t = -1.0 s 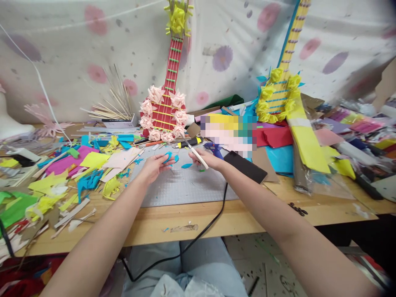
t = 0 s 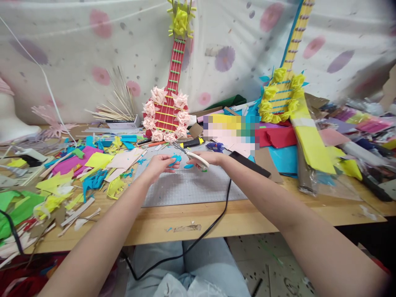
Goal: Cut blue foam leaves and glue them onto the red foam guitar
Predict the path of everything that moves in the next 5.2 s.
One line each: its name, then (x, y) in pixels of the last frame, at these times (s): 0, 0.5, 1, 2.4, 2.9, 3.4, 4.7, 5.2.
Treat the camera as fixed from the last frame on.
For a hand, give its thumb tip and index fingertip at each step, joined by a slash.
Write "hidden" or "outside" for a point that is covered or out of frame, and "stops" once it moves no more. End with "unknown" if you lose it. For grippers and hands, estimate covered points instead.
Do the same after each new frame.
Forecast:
white-handled scissors: (192, 157) (192, 157) (192, 157) (192, 157) (192, 156) (189, 149) (191, 151) (191, 151)
blue foam scrap: (176, 159) (174, 158) (176, 160) (176, 160) (175, 157) (155, 151) (142, 161) (145, 157)
left hand: (179, 159)/(178, 161) (177, 158)/(176, 159) (180, 162)/(178, 162) (181, 161)/(178, 163) (177, 159)/(175, 160) (157, 152)/(158, 152) (144, 165)/(141, 157) (148, 163)/(144, 157)
right hand: (185, 165)/(192, 164) (190, 163)/(190, 160) (190, 165)/(189, 162) (192, 166)/(190, 164) (190, 163)/(191, 161) (190, 152)/(193, 148) (184, 162)/(180, 160) (185, 161)/(182, 159)

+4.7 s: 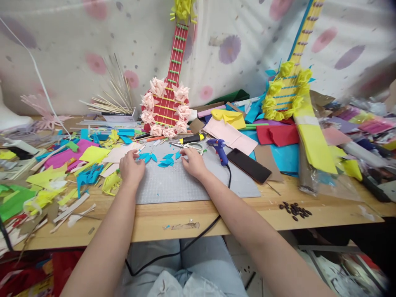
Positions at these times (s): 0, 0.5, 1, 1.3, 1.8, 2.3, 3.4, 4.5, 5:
blue hot glue gun: (218, 148) (218, 148) (218, 148) (218, 148) (218, 148) (218, 148) (218, 147) (190, 151) (188, 153)
blue foam leaf: hidden hidden hidden hidden hidden (169, 156) (156, 162) (153, 161) (150, 160)
left hand: (141, 160)/(138, 152) (146, 159)/(141, 152) (142, 150)/(138, 138) (163, 155)/(165, 149) (167, 160)/(167, 154) (170, 161)/(167, 158) (162, 162)/(161, 162) (159, 157)/(159, 158) (156, 157)/(156, 157)
right hand: (183, 159)/(179, 156) (184, 157)/(181, 155) (185, 158)/(181, 156) (183, 158)/(180, 156) (187, 151)/(183, 158) (188, 152)/(185, 163) (212, 152)/(217, 152) (184, 155)/(187, 157) (183, 158)/(184, 156)

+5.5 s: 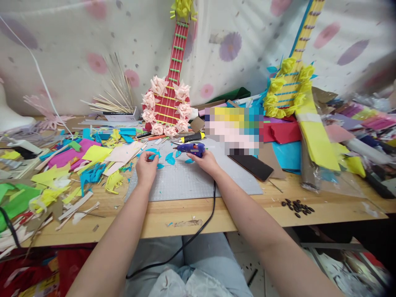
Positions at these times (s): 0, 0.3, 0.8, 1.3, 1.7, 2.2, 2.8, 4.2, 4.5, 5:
blue hot glue gun: (192, 148) (188, 153) (187, 153) (187, 153) (187, 153) (190, 152) (219, 142) stops
blue foam leaf: (152, 157) (152, 156) (153, 156) (153, 156) (153, 155) (152, 155) (148, 155) (143, 154) (147, 152) (172, 158)
left hand: (158, 156)/(155, 155) (158, 156)/(151, 155) (159, 156)/(151, 154) (159, 156)/(151, 154) (159, 156)/(150, 154) (158, 155)/(149, 154) (154, 154)/(145, 153) (144, 152)/(133, 153) (152, 150)/(140, 150) (178, 159)/(170, 153)
right hand: (187, 154)/(189, 154) (182, 159)/(184, 157) (182, 159)/(182, 155) (182, 160)/(182, 155) (182, 159)/(182, 155) (184, 158)/(186, 155) (213, 146)/(219, 144) (177, 151)/(174, 151) (184, 153)/(182, 153) (182, 160)/(181, 158)

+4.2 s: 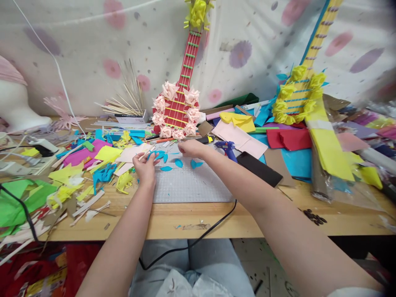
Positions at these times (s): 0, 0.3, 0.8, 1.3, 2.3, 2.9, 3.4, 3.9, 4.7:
blue foam leaf: (152, 156) (156, 154) (181, 161) stops
blue foam leaf: (178, 163) (178, 163) (178, 163) (191, 166) (193, 172) (191, 170) stops
left hand: (154, 153)/(143, 154) (161, 152)/(150, 152) (187, 162)/(179, 156) (185, 163)/(177, 158) (186, 165)/(177, 159) (184, 163)/(175, 157) stops
right hand: (185, 154)/(182, 153) (192, 156)/(191, 156) (190, 163)/(189, 161) (195, 155)/(197, 152) (191, 158)/(191, 156) (189, 156)/(189, 154) (189, 155)/(190, 153) (188, 156)/(188, 154) (186, 156)/(186, 153)

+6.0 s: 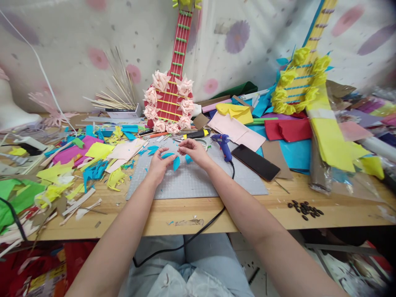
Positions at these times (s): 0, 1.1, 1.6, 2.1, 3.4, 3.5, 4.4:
blue foam leaf: (168, 155) (167, 154) (168, 155) (153, 150) (153, 152) (154, 152) (160, 155)
blue foam leaf: (176, 163) (175, 163) (175, 163) (161, 156) (162, 159) (163, 159) (168, 161)
blue foam leaf: hidden hidden hidden (187, 159) (184, 142) (185, 144) (192, 147)
left hand: (177, 155)/(168, 149) (176, 154)/(166, 149) (178, 157)/(168, 148) (162, 150)/(151, 145) (163, 153)/(152, 147) (165, 154)/(154, 147) (170, 154)/(159, 148)
right hand: (178, 149)/(180, 146) (177, 148)/(180, 146) (177, 148)/(180, 146) (181, 150)/(182, 148) (185, 151)/(187, 148) (184, 151)/(186, 150) (186, 149)/(190, 147)

